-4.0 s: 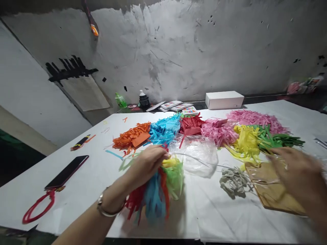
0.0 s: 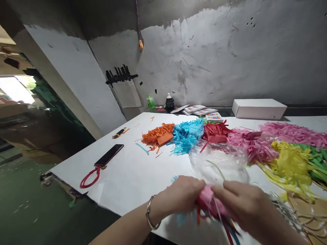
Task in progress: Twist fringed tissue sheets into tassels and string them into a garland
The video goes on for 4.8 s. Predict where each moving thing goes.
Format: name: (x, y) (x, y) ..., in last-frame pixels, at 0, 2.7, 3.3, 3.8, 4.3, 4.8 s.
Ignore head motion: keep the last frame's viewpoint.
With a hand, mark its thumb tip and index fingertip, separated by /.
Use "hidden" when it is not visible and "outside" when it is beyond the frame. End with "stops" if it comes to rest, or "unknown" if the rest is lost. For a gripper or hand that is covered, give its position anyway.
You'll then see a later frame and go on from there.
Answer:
multicolored tassel garland bundle with white ribbon: (207, 203) (193, 184) (203, 191) (207, 200) (207, 204) (206, 204)
left hand: (201, 205)/(204, 196) (196, 197)/(200, 189) (213, 199)/(218, 179) (211, 204)/(213, 189) (214, 209)/(213, 183) (212, 212)/(215, 187)

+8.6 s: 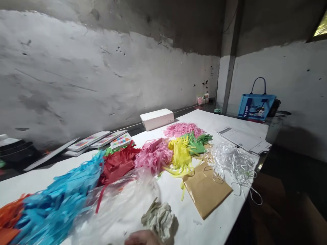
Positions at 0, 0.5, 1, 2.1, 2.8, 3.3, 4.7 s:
gray tassel bunting package: (240, 139) (240, 139) (241, 139) outside outside outside outside

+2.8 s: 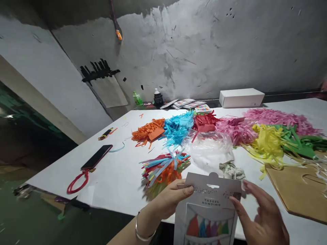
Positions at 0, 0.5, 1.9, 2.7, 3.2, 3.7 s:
gray tassel bunting package: (207, 214) (209, 209) (217, 207) (216, 201) (215, 190) (184, 202)
left hand: (194, 190)/(204, 187) (196, 189)/(204, 184) (204, 176)/(210, 175) (198, 172)/(202, 169) (213, 150)/(230, 164) (192, 151)/(188, 153)
right hand: (234, 200)/(240, 188) (219, 185)/(219, 169) (235, 198)/(222, 182) (260, 174)/(257, 179) (214, 164)/(209, 165) (221, 152)/(215, 155)

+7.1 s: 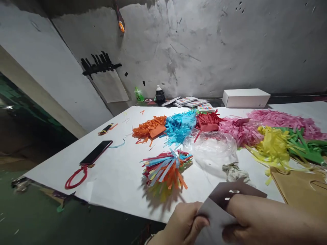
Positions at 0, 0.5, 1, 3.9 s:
gray tassel bunting package: (225, 218) (235, 214) (240, 218) (224, 202)
left hand: (205, 223)/(209, 217) (215, 232)/(210, 212) (225, 243)/(217, 208) (195, 176)/(189, 181)
right hand: (233, 236)/(236, 240) (225, 219)/(228, 232) (223, 216)/(232, 231) unknown

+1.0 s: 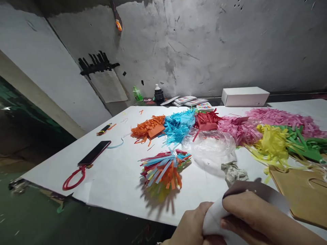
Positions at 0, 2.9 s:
gray tassel bunting package: (238, 218) (222, 202)
left hand: (222, 242)/(216, 207) (193, 175)/(187, 181)

